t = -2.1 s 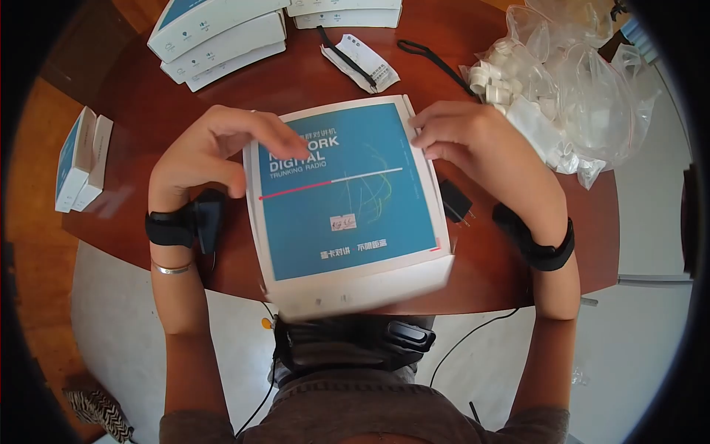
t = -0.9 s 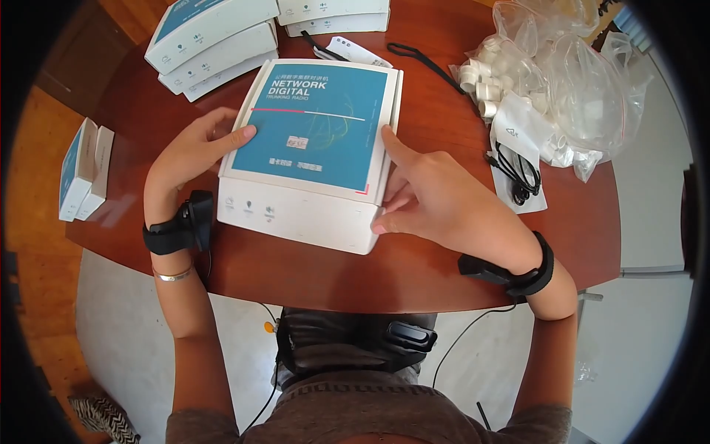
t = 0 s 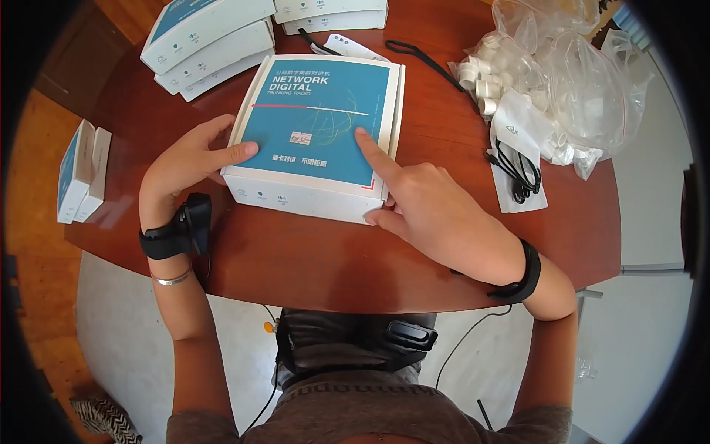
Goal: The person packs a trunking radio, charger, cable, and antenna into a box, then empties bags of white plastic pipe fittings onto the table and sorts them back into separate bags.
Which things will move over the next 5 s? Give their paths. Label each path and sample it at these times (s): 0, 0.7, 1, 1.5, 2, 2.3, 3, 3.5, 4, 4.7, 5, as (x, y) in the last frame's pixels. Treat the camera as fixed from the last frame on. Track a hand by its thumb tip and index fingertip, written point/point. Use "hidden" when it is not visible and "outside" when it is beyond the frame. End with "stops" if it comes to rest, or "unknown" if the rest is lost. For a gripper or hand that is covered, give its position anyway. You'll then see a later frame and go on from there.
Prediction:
teal and white radio box: (316, 131) (298, 36) (158, 30) (90, 111) (112, 118) (118, 115) (132, 113) stops
teal and white radio box: (75, 170) (75, 170) (75, 170) (75, 170) (75, 170) (75, 170) (71, 174) (76, 185) (263, 156) (247, 213) (249, 212)
left hand: (259, 145)/(253, 131) (195, 75)/(207, 49) (94, 104)/(115, 79) (78, 165)/(86, 158) (125, 131)/(97, 147) (136, 141)/(115, 142) (94, 200)/(72, 169) (87, 272)/(46, 266) (235, 277)/(200, 256) (195, 274)/(134, 243) (196, 262)/(139, 218)
right hand: (380, 215)/(368, 139) (383, 175)/(381, 68) (379, 220)/(342, 156) (372, 232)/(350, 187) (370, 233)/(349, 188) (371, 232)/(347, 189) (371, 231)/(349, 188) (372, 232)/(349, 186) (378, 202)/(337, 148) (371, 259)/(302, 176) (375, 215)/(332, 168)

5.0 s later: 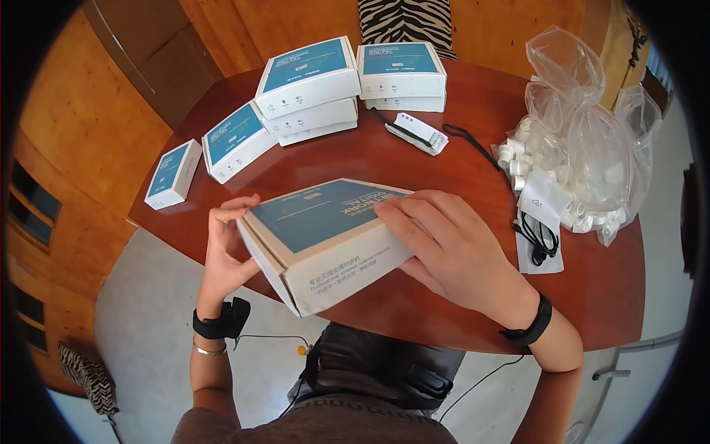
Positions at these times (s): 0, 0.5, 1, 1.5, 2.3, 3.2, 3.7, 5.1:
teal and white radio box: (327, 235) (309, 234) (334, 230) (369, 228) (346, 230) (399, 221) (413, 236) (381, 160)
left hand: (278, 259)/(248, 215) (273, 237)/(249, 210) (268, 215)/(252, 175) (328, 279)/(319, 207) (268, 255)/(259, 185) (327, 291)/(331, 240) (374, 312)/(401, 235) (335, 170)/(386, 142)
right hand: (410, 244)/(389, 209) (391, 282)/(375, 223) (399, 279)/(404, 211) (400, 281)/(395, 241) (410, 270)/(414, 191) (406, 294)/(410, 268) (451, 232)/(472, 201) (433, 178)/(480, 113)

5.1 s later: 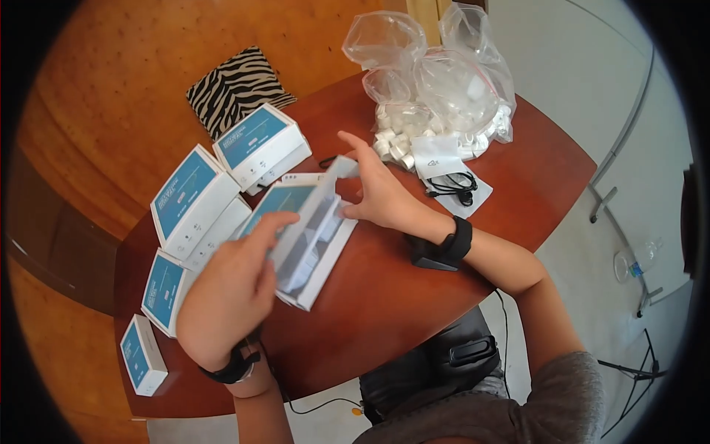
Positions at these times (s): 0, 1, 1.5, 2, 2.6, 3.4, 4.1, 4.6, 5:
teal and white radio box: (297, 235) (283, 281) (269, 289) (274, 283) (276, 283) (285, 294) (294, 289) (295, 291) (301, 292)
black plug charger: hidden (379, 225) (290, 309) stops
white leaflet packet with black strap: (304, 186) (304, 186) (304, 186) (294, 188) (278, 196) (248, 269) (261, 269) stops
coiled black cable with white packet: (450, 184) (450, 184) (450, 184) (450, 184) (450, 184) (450, 184) (450, 184) (450, 180) (463, 161)
left hand: (270, 267)/(290, 219) (140, 272)/(128, 238) (129, 285)/(122, 256) (127, 267)/(128, 249) (131, 255)/(126, 230) (135, 240)/(138, 213) (139, 244)/(135, 218) (139, 246)/(135, 219) (134, 243)/(130, 215)
right hand: (342, 214)/(341, 137) (365, 232)/(350, 219) (262, 287)/(257, 282) (315, 204)/(306, 191) (284, 201)/(288, 190) (281, 254)/(272, 255) (412, 183)/(400, 161) (452, 191)/(448, 166) (468, 160)/(471, 158)

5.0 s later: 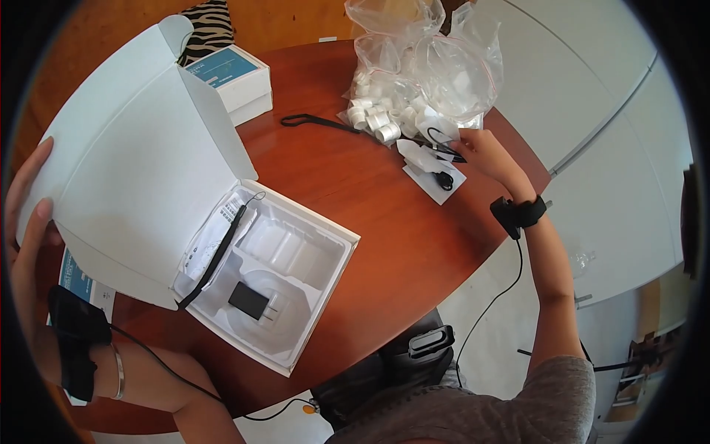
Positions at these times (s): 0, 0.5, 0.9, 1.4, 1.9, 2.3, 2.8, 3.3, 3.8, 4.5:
teal and white radio box: (264, 275) (264, 274) (261, 275) (246, 288) (240, 279) (281, 234) (301, 209) (297, 185) stops
coiled black cable with white packet: (444, 145) (441, 135) (389, 131) (292, 250) (315, 214) (315, 214) (315, 214) hidden hidden hidden
left hand: (43, 192)/(45, 148) (42, 184)/(45, 148) (47, 197)/(47, 149) (47, 203)/(52, 161) (55, 175)/(67, 130) (122, 126)/(128, 28) (193, 225)/(219, 184) (274, 296)/(228, 207) (247, 257)/(222, 217) (250, 255)/(211, 195)
right hand: (453, 145)/(454, 144) (460, 131)/(464, 139) (410, 133)/(408, 138) (305, 228)/(305, 241) (302, 220)/(302, 202) (336, 213)/(333, 155) (364, 189)/(338, 147) (385, 200)/(351, 161) (368, 244)/(346, 161) (374, 241)/(342, 160)

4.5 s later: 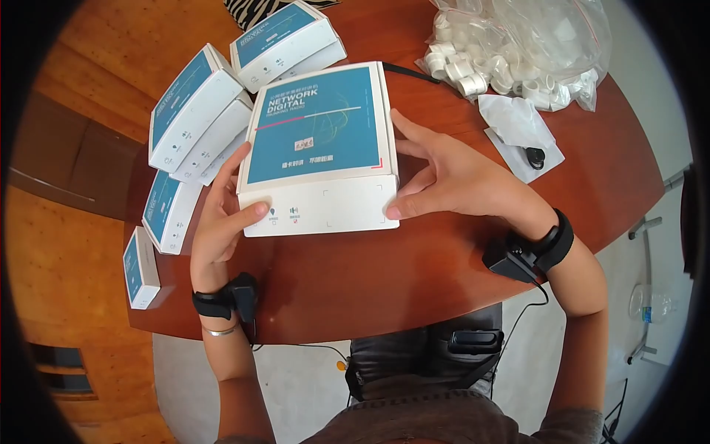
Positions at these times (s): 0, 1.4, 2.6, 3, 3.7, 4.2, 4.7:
teal and white radio box: (319, 144) (133, 199) (153, 186) (150, 185) (112, 205) (153, 114) (160, 112)
left hand: (272, 208)/(252, 149) (127, 231)/(119, 237) (155, 231)/(145, 232) (175, 220)/(141, 209) (129, 231)/(108, 234) (156, 174)/(105, 155) (180, 231)/(156, 198)
right hand: (397, 217)/(382, 114) (403, 118)/(382, 110) unknown

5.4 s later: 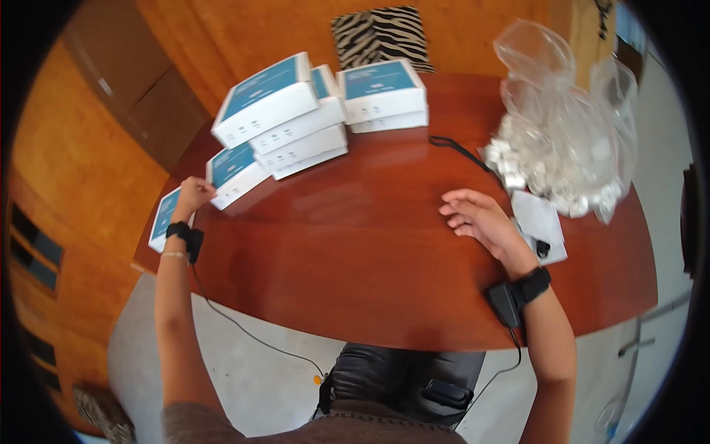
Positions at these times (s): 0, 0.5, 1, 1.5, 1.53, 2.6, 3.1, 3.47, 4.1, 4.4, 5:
teal and white radio box: (264, 100) (266, 101) (201, 159) (225, 166) stops
teal and white radio box: (165, 218) (165, 218) (165, 218) (170, 219) (169, 222) (345, 276) (379, 273) (431, 249) (525, 246) (414, 241) (391, 239)
black wrist strap: (460, 150) (460, 150) (460, 150) (460, 150) (460, 150) (460, 150) (460, 150) (460, 150) (460, 150) (460, 150) (458, 175)
left hand: (212, 193)/(211, 191) (228, 108)/(239, 120) (174, 173)/(181, 175) (184, 226)/(175, 216) (185, 231)/(175, 220) (324, 333)/(378, 332) (342, 350)/(383, 336) (333, 217)/(331, 179) (317, 141)/(328, 118) (313, 139)/(281, 108) (312, 161)/(330, 163)
right hand: (455, 201)/(446, 199) (452, 205)/(443, 203) (454, 205)/(443, 202) (451, 204)/(442, 203) (452, 204)/(443, 202) (456, 201)/(447, 199) (464, 192)/(456, 189) (467, 189)/(458, 187) (443, 221)/(448, 182) (466, 194)/(476, 175) (471, 225)/(474, 200)

